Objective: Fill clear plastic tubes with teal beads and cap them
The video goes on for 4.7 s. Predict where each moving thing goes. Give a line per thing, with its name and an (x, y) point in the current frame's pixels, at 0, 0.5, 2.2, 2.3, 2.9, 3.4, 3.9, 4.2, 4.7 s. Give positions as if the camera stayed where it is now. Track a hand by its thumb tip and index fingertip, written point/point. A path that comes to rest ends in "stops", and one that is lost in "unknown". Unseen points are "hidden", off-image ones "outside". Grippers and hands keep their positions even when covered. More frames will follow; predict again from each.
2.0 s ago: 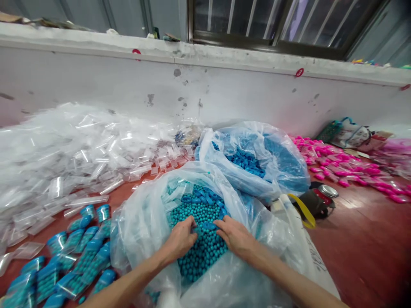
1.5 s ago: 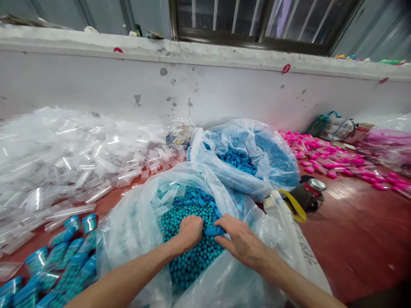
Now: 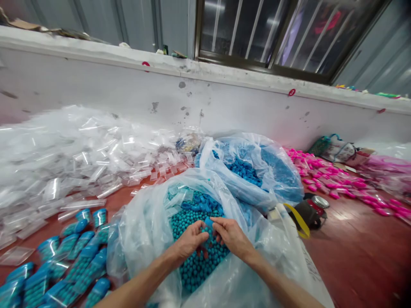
clear plastic bead tube: (203, 238) (200, 243) (197, 252) (197, 252) (131, 257) hidden hidden hidden hidden
blue tube cap: (209, 222) (204, 226) (197, 232) (197, 231) (144, 247) hidden hidden hidden hidden
left hand: (212, 232)/(209, 229) (206, 236)/(204, 223) (202, 237)/(201, 224) (201, 237)/(202, 225) (141, 253)/(145, 237) (156, 244)/(172, 234) (130, 248)/(149, 237) (161, 236)/(173, 220) (178, 257)/(185, 250)
right hand: (213, 223)/(205, 220) (212, 229)/(206, 224) (194, 273)/(199, 225) (193, 274)/(199, 225) (192, 256)/(189, 240) (159, 256)/(159, 260) (176, 240)/(169, 244) (183, 227)/(176, 221) (214, 234)/(210, 230)

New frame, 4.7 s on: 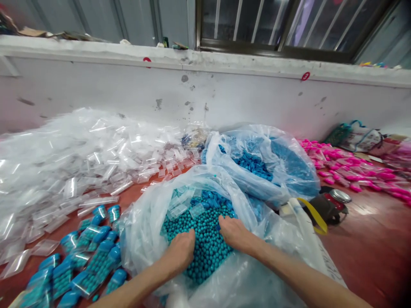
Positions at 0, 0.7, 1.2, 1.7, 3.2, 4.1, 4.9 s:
clear plastic bead tube: (191, 223) (197, 229) (197, 231) (198, 232) (200, 239) (198, 243) (198, 249)
blue tube cap: hidden hidden hidden hidden (202, 225) (202, 231) (197, 235)
left hand: (188, 251)/(194, 245) (210, 234)/(205, 229) (206, 229)/(202, 227) (204, 233)/(202, 232) (206, 229)/(202, 216) (205, 233)/(202, 223) (203, 238)/(203, 232)
right hand: (223, 229)/(219, 225) (215, 207)/(212, 208) (216, 206)/(216, 211) (218, 205)/(217, 211) (208, 226)/(207, 230) (208, 223)/(206, 215) (196, 272)/(195, 229)

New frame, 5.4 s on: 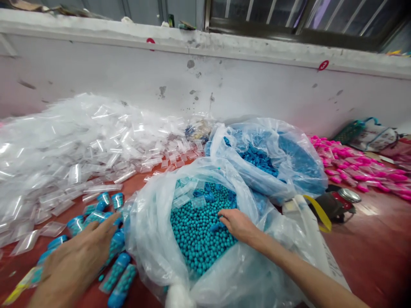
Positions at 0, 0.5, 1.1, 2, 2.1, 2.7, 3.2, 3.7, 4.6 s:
clear plastic bead tube: (147, 257) (62, 287) stops
blue tube cap: (153, 245) (78, 275) stops
clear plastic bead tube: (198, 202) (201, 199) (203, 208) (207, 225) (207, 226) (205, 233) (204, 230) (205, 233) (90, 264)
blue tube cap: (216, 227) hidden hidden (212, 212) (211, 213) (208, 220) (207, 215) (205, 219) (83, 247)

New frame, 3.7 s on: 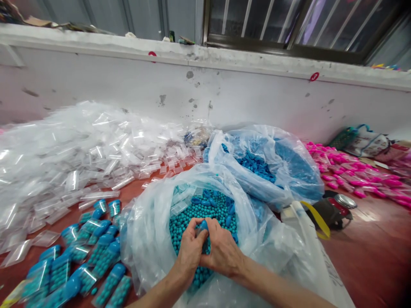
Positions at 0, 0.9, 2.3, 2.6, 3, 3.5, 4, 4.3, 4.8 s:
clear plastic bead tube: (203, 242) (84, 276) stops
blue tube cap: (202, 227) (77, 260) stops
left hand: (209, 229)/(207, 226) (158, 232)/(159, 216) (196, 251)/(192, 242) (205, 234)/(203, 232) (212, 218)/(210, 220) (207, 220)/(207, 219) (218, 222)/(214, 222) (211, 218)/(211, 215) (207, 220)/(207, 215)
right hand: (197, 254)/(200, 228) (184, 208)/(181, 210) (207, 196)/(205, 191) (204, 206)/(202, 205) (228, 211)/(222, 204) (217, 212)/(214, 210) (224, 215)/(221, 215) (222, 209)/(215, 209) (222, 213)/(215, 208)

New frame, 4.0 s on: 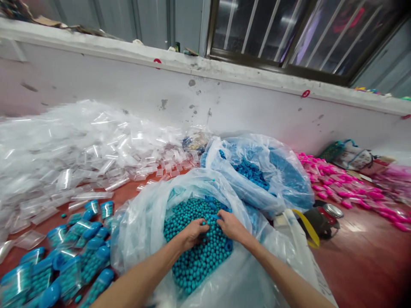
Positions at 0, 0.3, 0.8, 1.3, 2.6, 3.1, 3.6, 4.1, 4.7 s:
clear plastic bead tube: (205, 228) (207, 224) (203, 228) (203, 235) (186, 263) (119, 282) (30, 306) outside outside
blue tube cap: (215, 218) (213, 214) (212, 213) (214, 212) (186, 246) (146, 271) (38, 286) outside outside
left hand: (213, 227)/(209, 227) (207, 222)/(207, 220) (203, 224)/(202, 219) (207, 230)/(207, 225) (185, 259)/(187, 233) (140, 277)/(145, 265) (27, 299)/(42, 278) outside (78, 282)/(70, 269)
right hand: (219, 220)/(216, 220) (218, 214)/(211, 214) (218, 218)/(211, 212) (218, 217)/(214, 221) unknown

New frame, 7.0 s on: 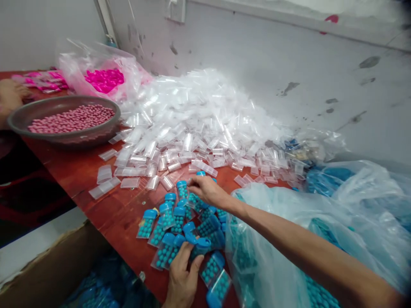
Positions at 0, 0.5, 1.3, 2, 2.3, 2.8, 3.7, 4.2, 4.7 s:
clear plastic bead tube: (196, 257) (248, 295) outside outside outside outside outside outside outside
blue tube cap: (202, 245) (264, 295) outside outside outside outside outside outside outside
left hand: (198, 254)/(196, 241) (255, 302)/(241, 267) outside outside outside outside outside outside outside
right hand: (191, 190)/(189, 192) (280, 300)/(273, 306) outside outside outside outside outside outside outside

